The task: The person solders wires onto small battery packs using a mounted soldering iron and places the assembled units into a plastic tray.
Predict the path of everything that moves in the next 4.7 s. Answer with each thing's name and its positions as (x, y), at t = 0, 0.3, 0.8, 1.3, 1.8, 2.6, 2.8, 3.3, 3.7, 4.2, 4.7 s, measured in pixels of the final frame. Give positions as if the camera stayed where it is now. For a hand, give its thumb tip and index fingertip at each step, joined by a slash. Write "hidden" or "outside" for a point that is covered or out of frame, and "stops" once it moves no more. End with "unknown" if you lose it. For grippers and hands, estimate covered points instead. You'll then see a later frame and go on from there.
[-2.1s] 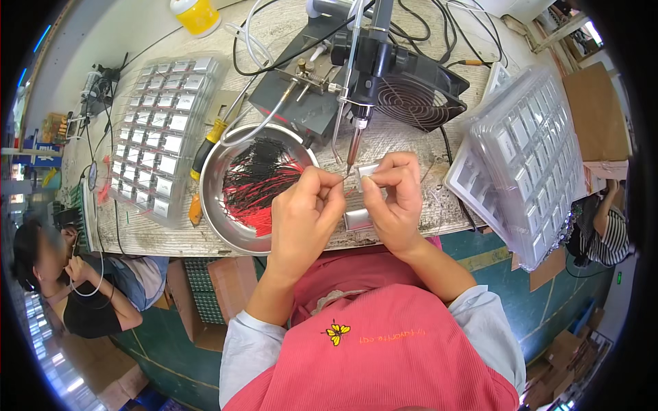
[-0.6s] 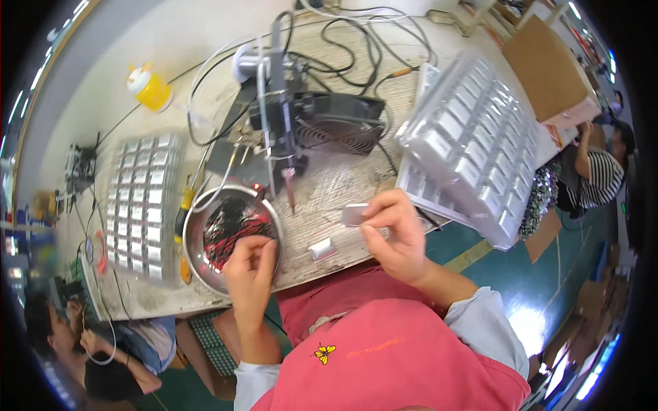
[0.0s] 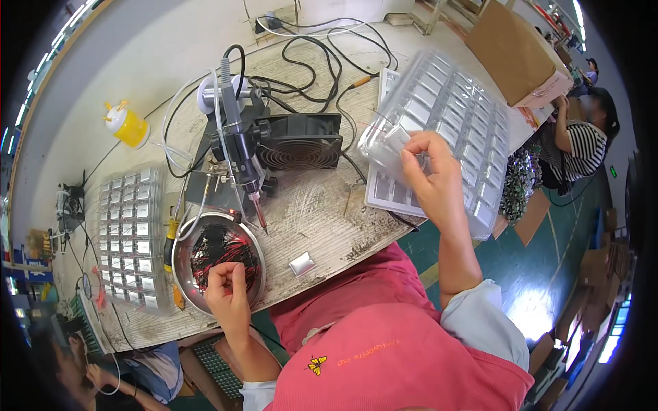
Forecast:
small silver battery pack: (411, 125) (411, 125) (409, 128) (439, 107) (335, 221) (327, 233) (327, 235) (325, 237) (318, 240) (308, 246) (306, 254)
short red wire: hidden hidden hidden hidden hidden hidden hidden hidden (225, 268) (234, 264) (300, 276)
left hand: (238, 268)/(236, 269) (238, 265)/(237, 266) (225, 268)/(225, 268) (207, 271)/(199, 267) (222, 263)/(219, 260) (224, 275)/(220, 274) (220, 276)/(216, 277) (224, 270)/(221, 266) (228, 268)/(224, 265) (233, 270)/(232, 264) (300, 281)/(296, 274)
right hand: (405, 157)/(412, 152) (404, 155)/(408, 151) (406, 128)/(416, 123) (439, 113)/(449, 121) (345, 231)/(356, 224) (337, 242)/(344, 236) (337, 242)/(346, 236) (336, 245)/(343, 240) (325, 253)/(333, 243) (315, 260)/(321, 255) (313, 282)/(312, 270)

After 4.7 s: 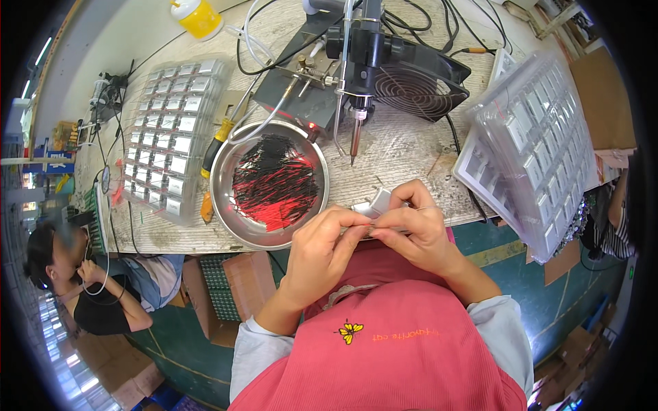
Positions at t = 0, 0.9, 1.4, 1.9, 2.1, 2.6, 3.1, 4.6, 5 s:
small silver battery pack: (380, 202) (378, 203) (383, 184) (376, 166) (373, 163) (373, 161) (374, 160) hidden (374, 163)
short red wire: (365, 225) (353, 207) (348, 196) (347, 177) (345, 173) stops
left hand: (362, 231)/(362, 222) (347, 212)/(344, 203) (340, 200)/(342, 193) (343, 185)/(340, 182) (340, 181)/(337, 178) (338, 177)/(336, 170) (342, 177)/(339, 174) stops
right hand: (375, 236)/(380, 223) (381, 229)/(390, 221) (384, 203)/(394, 199) (375, 184)/(385, 183) (371, 180)/(381, 179) stops

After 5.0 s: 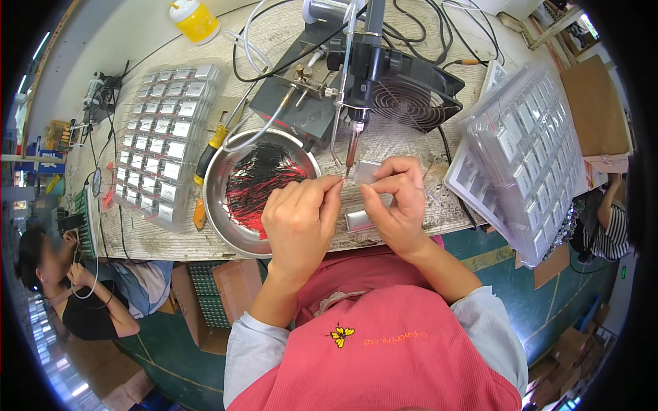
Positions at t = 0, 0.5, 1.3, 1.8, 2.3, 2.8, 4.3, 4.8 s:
short red wire: (343, 180) (343, 182) (344, 183) (352, 192) (352, 202) (344, 203) (343, 194) (344, 194)
short black wire: hidden hidden hidden hidden (314, 186) (334, 189) (339, 180) (340, 181)
left hand: (336, 189)/(333, 186) (336, 190)/(333, 187) (338, 191)/(335, 188) (340, 201)/(339, 197) (312, 199)/(309, 186) (328, 195)/(324, 191) (332, 188)/(326, 184) (337, 190)/(329, 186)

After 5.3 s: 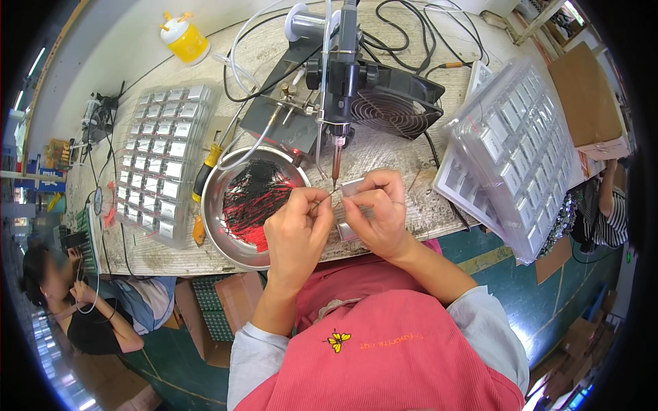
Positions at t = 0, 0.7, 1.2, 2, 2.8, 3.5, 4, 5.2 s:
small silver battery pack: (353, 189) (355, 190) (528, 149) (506, 130) stops
small silver battery pack: hidden hidden (516, 116) (516, 116) (510, 114) (509, 171) (362, 262) (372, 242)
right hand: (343, 202)/(353, 200) (347, 205)/(357, 203) (508, 161)/(518, 163) (504, 140)/(504, 141) (502, 114)/(514, 115) (499, 176)/(514, 174) (373, 274)/(384, 268) (374, 264)/(375, 255)

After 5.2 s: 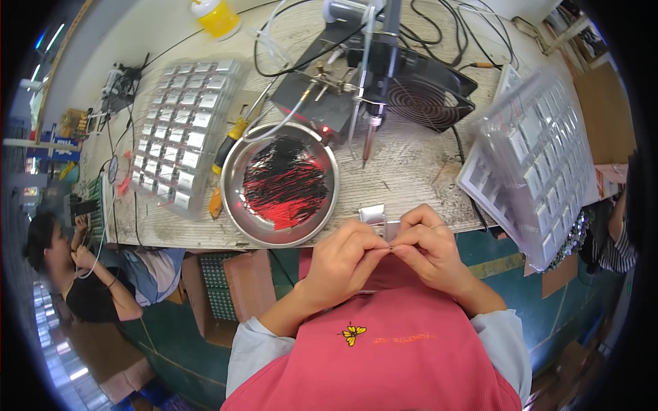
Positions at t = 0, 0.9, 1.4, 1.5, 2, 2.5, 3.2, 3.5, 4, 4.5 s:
small silver battery pack: (393, 230) (396, 215) (399, 212) (400, 212) (399, 207) (400, 202) (393, 192) (387, 177) (380, 165) (382, 165)
short red wire: hidden hidden (286, 205) (287, 205) (277, 198) (292, 196) (327, 196) (331, 186) (342, 174) (353, 170)
left hand: (384, 251)/(379, 242) (275, 209)/(274, 203) (281, 208)/(279, 205) (282, 208)/(280, 206) (274, 205)/(274, 196) (286, 203)/(288, 195) (320, 201)/(319, 194) (325, 197)/(323, 189) (333, 182)/(331, 175) (341, 178)/(339, 170)
right hand: (392, 252)/(394, 244) (398, 245)/(408, 238) (400, 238)/(410, 232) (401, 237)/(411, 231) (400, 231)/(409, 225) (399, 221)/(408, 217) (391, 210)/(402, 206) (385, 196)/(396, 192) (377, 184)/(387, 181) (378, 185)/(388, 179)

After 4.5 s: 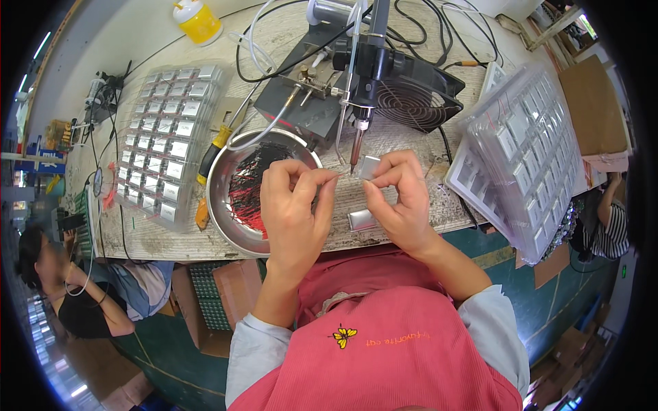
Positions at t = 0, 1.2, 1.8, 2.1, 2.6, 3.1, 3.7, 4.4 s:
small silver battery pack: (370, 169) hidden (367, 180) (377, 185) (377, 188) (374, 189) (373, 183) (366, 175)
short red wire: (341, 175) (345, 178) (347, 192) (347, 199) (346, 202) (347, 210) (348, 206) (344, 197)
short black wire: hidden hidden hidden hidden (257, 192) (254, 187) (294, 190) (335, 181)
left hand: (330, 183)/(327, 176) (333, 187)/(330, 180) (337, 197)/(332, 190) (326, 209)/(320, 206) (252, 195)/(250, 190) (250, 194)/(248, 189) (290, 192)/(285, 191) (330, 191)/(326, 186)

